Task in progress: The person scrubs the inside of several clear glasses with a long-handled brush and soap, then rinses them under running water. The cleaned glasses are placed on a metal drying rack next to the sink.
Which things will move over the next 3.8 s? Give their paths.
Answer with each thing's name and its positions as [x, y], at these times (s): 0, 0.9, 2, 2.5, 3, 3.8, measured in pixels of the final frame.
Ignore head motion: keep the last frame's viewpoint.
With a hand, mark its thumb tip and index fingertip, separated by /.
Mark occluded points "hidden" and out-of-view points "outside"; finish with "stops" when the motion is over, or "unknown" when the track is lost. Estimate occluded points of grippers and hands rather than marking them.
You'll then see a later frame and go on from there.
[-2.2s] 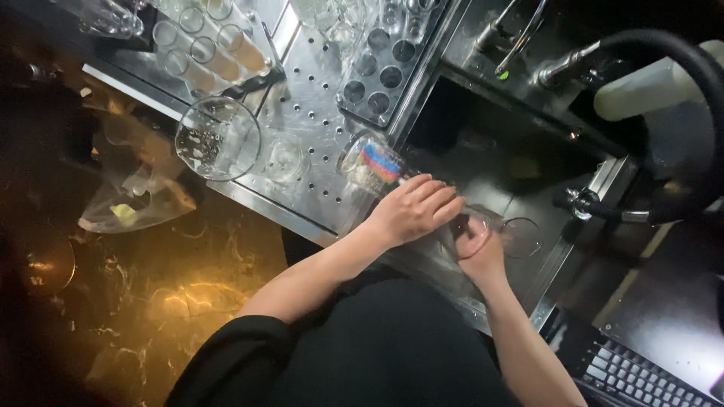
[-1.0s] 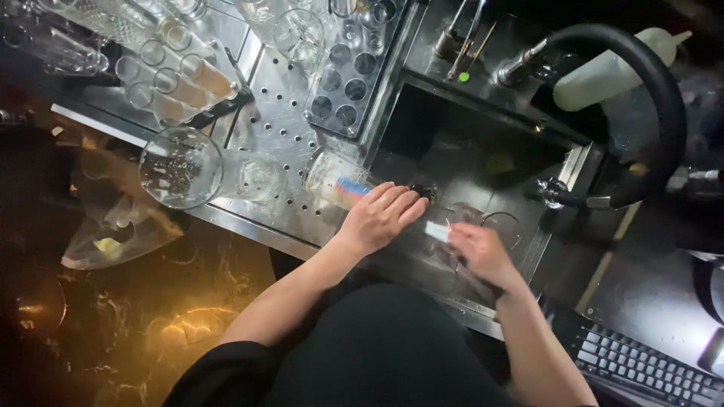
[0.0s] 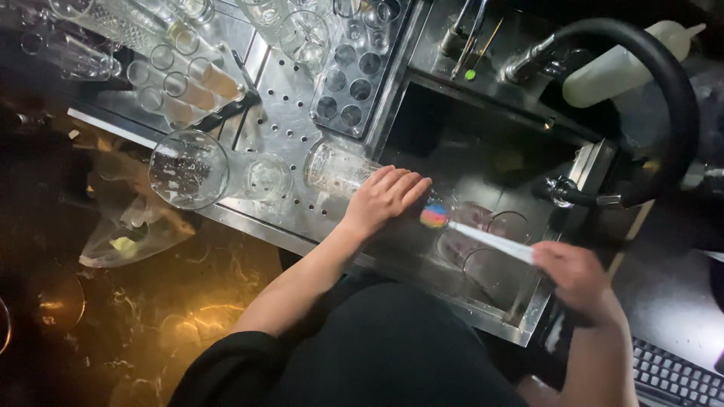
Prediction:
long-handled rainbow sponge brush: [469, 232] [511, 238] [414, 207] [377, 204] [382, 203] [384, 206]
tall clear beer glass: [379, 188] [373, 185] [347, 188] [296, 183] [302, 173] [300, 171]
left hand: [405, 183]/[427, 178] [404, 201]/[416, 174] [380, 187]/[327, 156] [337, 187]/[274, 166] [340, 188]/[284, 158] [336, 182]/[285, 151]
right hand: [537, 251]/[525, 256] [587, 268]/[577, 266] [449, 243]/[440, 240] [412, 237]/[404, 238] [413, 243]/[409, 246] [410, 244]/[405, 247]

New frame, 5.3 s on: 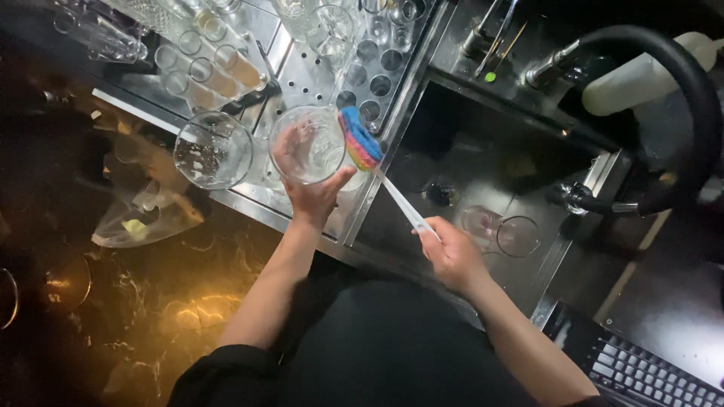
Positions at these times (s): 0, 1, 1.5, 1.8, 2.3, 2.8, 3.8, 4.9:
long-handled rainbow sponge brush: [395, 192] [396, 180] [396, 179] [396, 176] [398, 178] [399, 176] [397, 181] [396, 185]
left hand: [359, 168]/[290, 126] [354, 165]/[300, 110] [351, 176]/[297, 105] [358, 160]/[284, 123] [361, 160]/[282, 121] [351, 166]/[282, 117] [351, 171]/[301, 125] [358, 164]/[303, 137]
right hand: [425, 232]/[417, 235] [428, 224]/[421, 226] [430, 218]/[424, 224] [425, 218]/[422, 226] [429, 216]/[425, 218] [434, 215]/[427, 219] [428, 219]/[422, 220] [424, 220]/[419, 220]

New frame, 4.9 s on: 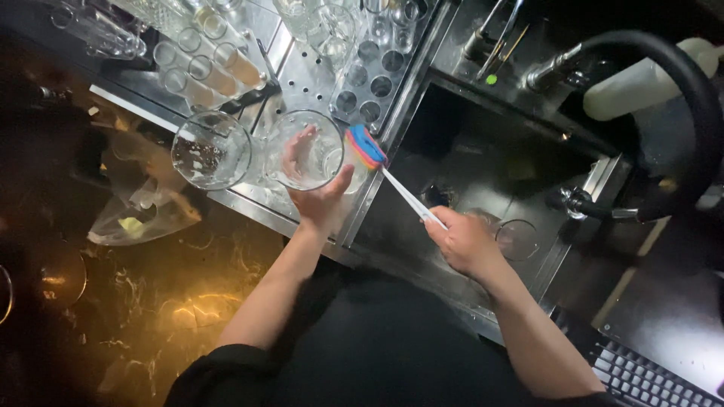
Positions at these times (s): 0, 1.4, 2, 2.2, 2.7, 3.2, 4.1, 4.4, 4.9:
long-handled rainbow sponge brush: [396, 184] [399, 187] [397, 191] [402, 195] [444, 198] [466, 190] [489, 189] [497, 191] [511, 182]
tall clear beer glass: [319, 159] [322, 154] [321, 162] [322, 158] [322, 158] [306, 137] [287, 104] stops
left hand: [358, 163]/[304, 135] [345, 168]/[276, 135] [364, 186]/[317, 161] [350, 193]/[319, 182] [356, 200]/[356, 202] [362, 182]/[352, 149] [391, 206]/[390, 191] [411, 218]/[409, 210] [436, 196]/[431, 186]
right hand: [424, 220]/[420, 220] [424, 227]/[421, 223] [423, 234]/[419, 231] [433, 236]/[427, 235] [471, 238]/[466, 236] [487, 235]/[480, 237] [506, 236]/[500, 236] [516, 238]/[509, 238] [526, 231]/[518, 241]

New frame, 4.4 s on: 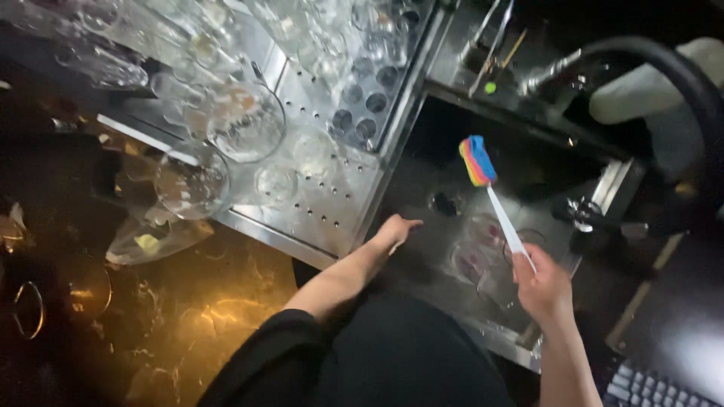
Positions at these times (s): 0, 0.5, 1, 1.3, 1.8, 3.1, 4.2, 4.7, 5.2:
long-handled rainbow sponge brush: [497, 205] [511, 195] [519, 186] [520, 186] [559, 194] [404, 215] [396, 222] [396, 221] [409, 224]
tall clear beer glass: hidden [421, 200] [435, 210] [442, 220] [442, 229] [389, 221] stops
left hand: [415, 229]/[413, 221] [439, 206]/[434, 196] [447, 167]/[440, 161] [448, 159]/[442, 181] [493, 198]/[470, 173] [429, 234]/[454, 216] [430, 235]/[449, 216] [431, 230]/[448, 215] [425, 228]/[447, 215]
right hand: [518, 253]/[511, 252] [528, 246]/[521, 256] [533, 238]/[524, 235] [534, 242]/[524, 240] [574, 263]/[558, 250] [441, 246]/[451, 251] [438, 250]/[444, 256] [438, 244]/[447, 254] [457, 243]/[454, 248]

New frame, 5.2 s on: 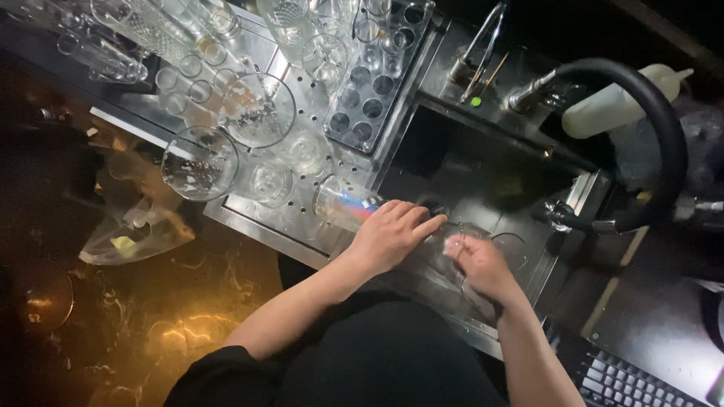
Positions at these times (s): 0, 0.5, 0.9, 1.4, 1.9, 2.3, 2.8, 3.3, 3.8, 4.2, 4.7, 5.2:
long-handled rainbow sponge brush: [404, 227] [456, 244] [471, 260] [504, 255] [497, 270] [503, 262] [519, 256] [530, 259] [521, 249] [554, 232] [453, 216] [388, 230]
tall clear beer glass: [385, 220] [385, 221] [384, 215] [382, 212] [381, 210] [377, 206] [377, 208] [374, 206] [373, 211] [374, 213] [366, 203] [329, 216]
left hand: [421, 229]/[442, 216] [425, 223]/[438, 212] [423, 232]/[439, 204] [412, 220]/[425, 200] [408, 242]/[424, 202] [408, 224]/[434, 191] [406, 209]/[446, 200] [406, 224]/[433, 188] [410, 231]/[425, 194] [403, 232]/[425, 203] [393, 220]/[362, 179] [360, 217]/[312, 193]
right hand: [449, 245]/[446, 251] [502, 270]/[500, 264] [535, 277]/[527, 283] [564, 280]/[558, 284] [570, 294]/[563, 294] [571, 289]/[566, 288] [579, 287]/[574, 284] [601, 299]/[596, 294] [594, 285]/[587, 283] [622, 283]/[615, 275] [491, 273]/[481, 265] [425, 273]/[412, 275]

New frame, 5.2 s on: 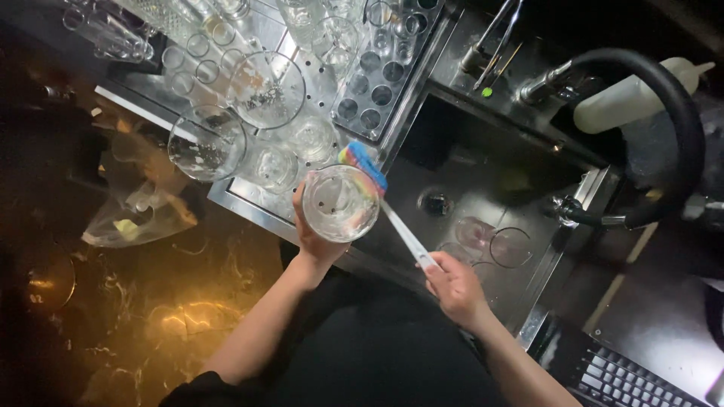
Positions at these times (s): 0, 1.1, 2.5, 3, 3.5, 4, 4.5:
long-handled rainbow sponge brush: [394, 219] [388, 221] [384, 225] [377, 231] [380, 231] [376, 230] [384, 224]
tall clear beer glass: [336, 202] [327, 196] [319, 196] [306, 192] stops
left hand: [367, 205]/[320, 178] [358, 216]/[296, 188] [335, 207]/[274, 173] [340, 200]/[259, 179] [340, 202]/[267, 185] [340, 203]/[278, 181] [342, 209]/[292, 185]
right hand: [430, 264]/[417, 265] [421, 271]/[412, 272] [417, 270]/[407, 267] [411, 270]/[400, 270] [413, 274]/[405, 271] [407, 276]/[400, 274] [416, 271]/[411, 270]

